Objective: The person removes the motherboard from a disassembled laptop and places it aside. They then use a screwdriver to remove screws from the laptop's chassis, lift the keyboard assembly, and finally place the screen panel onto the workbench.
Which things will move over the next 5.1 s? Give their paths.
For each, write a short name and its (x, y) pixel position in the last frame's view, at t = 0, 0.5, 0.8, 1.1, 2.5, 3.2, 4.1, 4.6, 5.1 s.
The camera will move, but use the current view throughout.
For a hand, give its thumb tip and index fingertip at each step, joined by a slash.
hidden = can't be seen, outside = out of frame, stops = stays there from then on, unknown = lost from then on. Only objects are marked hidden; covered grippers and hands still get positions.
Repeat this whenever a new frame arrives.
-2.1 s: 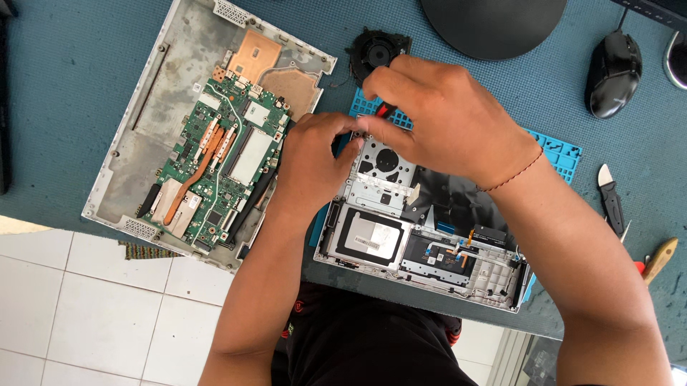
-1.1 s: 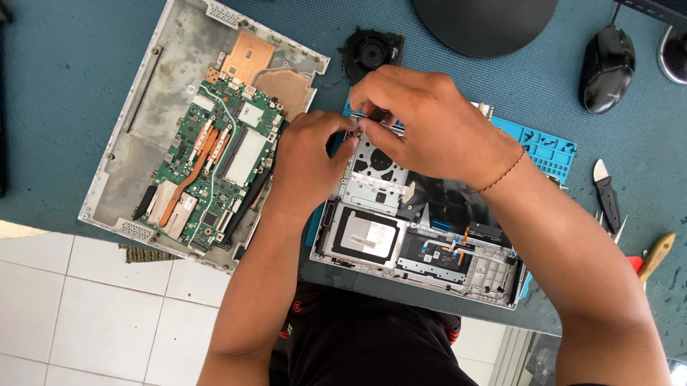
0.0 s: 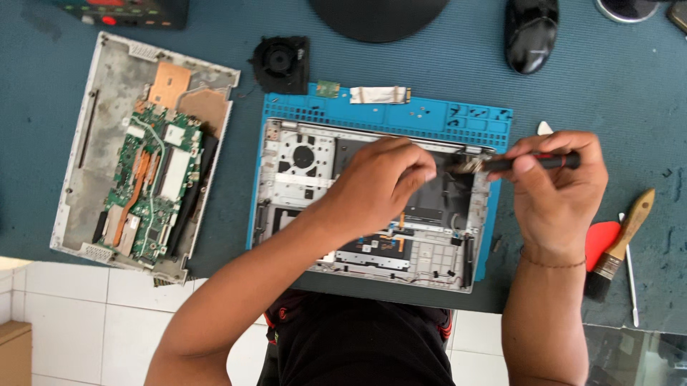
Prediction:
black and red precision screwdriver: (511, 164) (557, 152) (557, 156) (522, 159) (457, 188) (438, 169) (272, 113) (258, 114) (253, 116)
left hand: (432, 171)/(431, 172) (457, 118)/(445, 129) (457, 125)/(453, 123) (437, 155)/(448, 134) (277, 114)/(258, 95) (268, 144)/(271, 118) (261, 144)/(266, 128) (260, 145)/(265, 125) (264, 144)/(258, 113)
right hand: (522, 160)/(546, 148) (581, 144)/(601, 139) (576, 146)/(598, 141) (540, 152)/(565, 144) (470, 182)/(481, 180) (443, 171)/(465, 156) (271, 106)/(275, 99) (247, 117)/(266, 109) (250, 122)/(262, 112)

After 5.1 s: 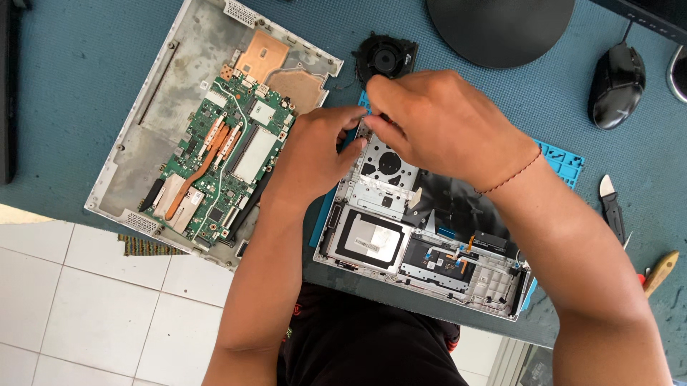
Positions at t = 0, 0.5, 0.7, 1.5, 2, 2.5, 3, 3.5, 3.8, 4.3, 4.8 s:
black and red precision screwdriver: (383, 116) (390, 115) (389, 118) (393, 119) (385, 120) (382, 123) (376, 119) (400, 122) (396, 116) stops
left hand: (363, 142)/(365, 109) (362, 141)/(364, 109) (363, 142)/(364, 113) (362, 140)/(364, 126) stops
right hand: (373, 120)/(398, 115) (370, 123)/(392, 116) (378, 119)/(385, 118) (389, 122)/(381, 117) (385, 121)/(385, 118) (386, 123)/(387, 120) (385, 127)/(383, 113) (384, 120)/(408, 115) (392, 118)/(396, 107) (393, 120)/(393, 101) (385, 115)/(398, 106)

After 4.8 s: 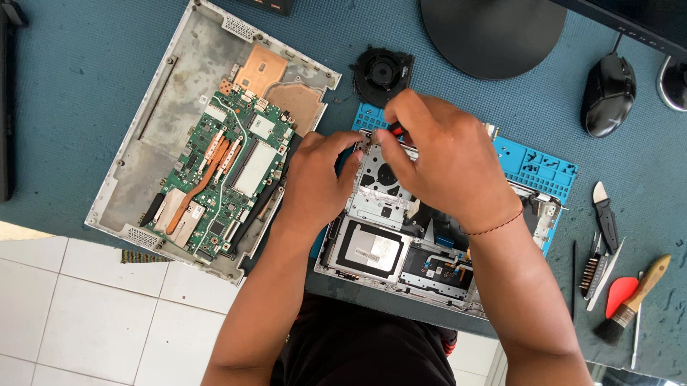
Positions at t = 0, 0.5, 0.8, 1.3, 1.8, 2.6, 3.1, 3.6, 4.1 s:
right hand: (383, 132)/(395, 123) (375, 133)/(392, 123) (392, 132)/(394, 121) (390, 131)/(395, 120) (387, 128)/(394, 113) (387, 130)/(385, 118) (384, 131)/(380, 118) stops

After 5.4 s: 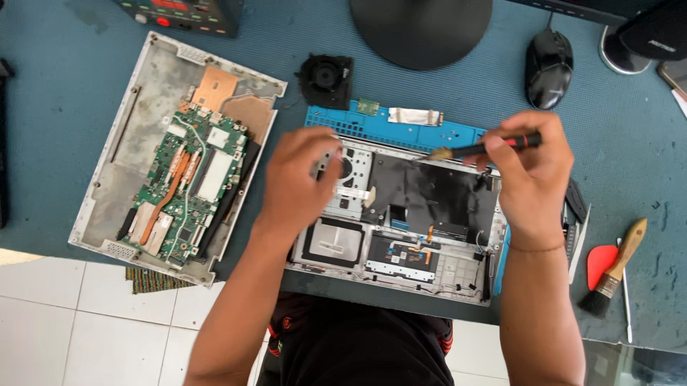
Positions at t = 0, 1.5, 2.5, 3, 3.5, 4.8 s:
black and red precision screwdriver: (478, 149) (579, 163) (463, 176) (336, 135) (321, 131) hidden
left hand: (337, 155)/(342, 146) (473, 151)/(465, 151) (309, 152)/(309, 126) (303, 160)/(307, 146) (299, 155)/(306, 138) (301, 159)/(306, 139)
right hand: (490, 136)/(508, 130) (601, 157)/(613, 160) (470, 169)/(485, 164) (333, 132)/(339, 128) (318, 129)/(325, 125) (290, 138)/(308, 136)

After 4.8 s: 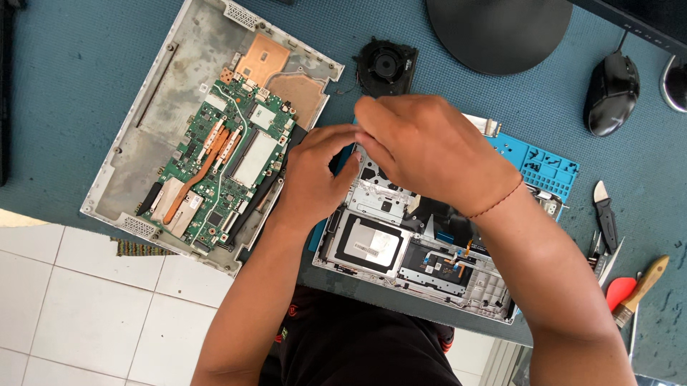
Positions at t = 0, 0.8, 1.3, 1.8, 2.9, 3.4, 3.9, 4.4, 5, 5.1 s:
right hand: (361, 134)/(383, 135) (362, 137)/(374, 118) (377, 138)/(365, 129) (375, 135)/(366, 130) (370, 131)/(361, 127) (376, 127)/(367, 121) (378, 129)/(369, 120) (376, 125)/(370, 114) (381, 127)/(373, 118) (358, 129)/(379, 114)

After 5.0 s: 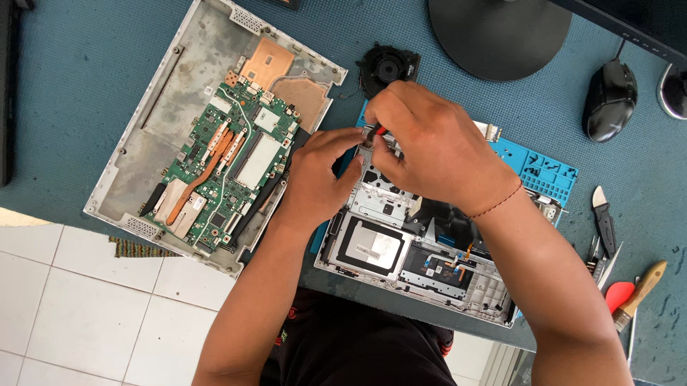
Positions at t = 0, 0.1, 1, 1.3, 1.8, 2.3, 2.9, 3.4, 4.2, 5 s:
black and red precision screwdriver: (379, 131) (382, 127) (382, 127) (383, 125) (385, 126) (383, 129) (388, 131) (426, 129) (577, 204) (655, 218)
left hand: (357, 156)/(364, 135) (358, 158)/(366, 132) (358, 156)/(365, 133) (359, 155)/(365, 134) (359, 156)/(365, 134) (357, 156)/(365, 133) (359, 156)/(366, 135) (361, 158)/(367, 137) (459, 208)/(455, 176) (542, 188)/(542, 194)
right hand: (385, 131)/(377, 122) (362, 133)/(382, 119) (373, 127)/(380, 117) (379, 125)/(383, 118) (381, 129)/(379, 115) (369, 134)/(374, 116) (380, 131)/(378, 131) (422, 131)/(430, 115) (590, 190)/(607, 187) (678, 203)/outside

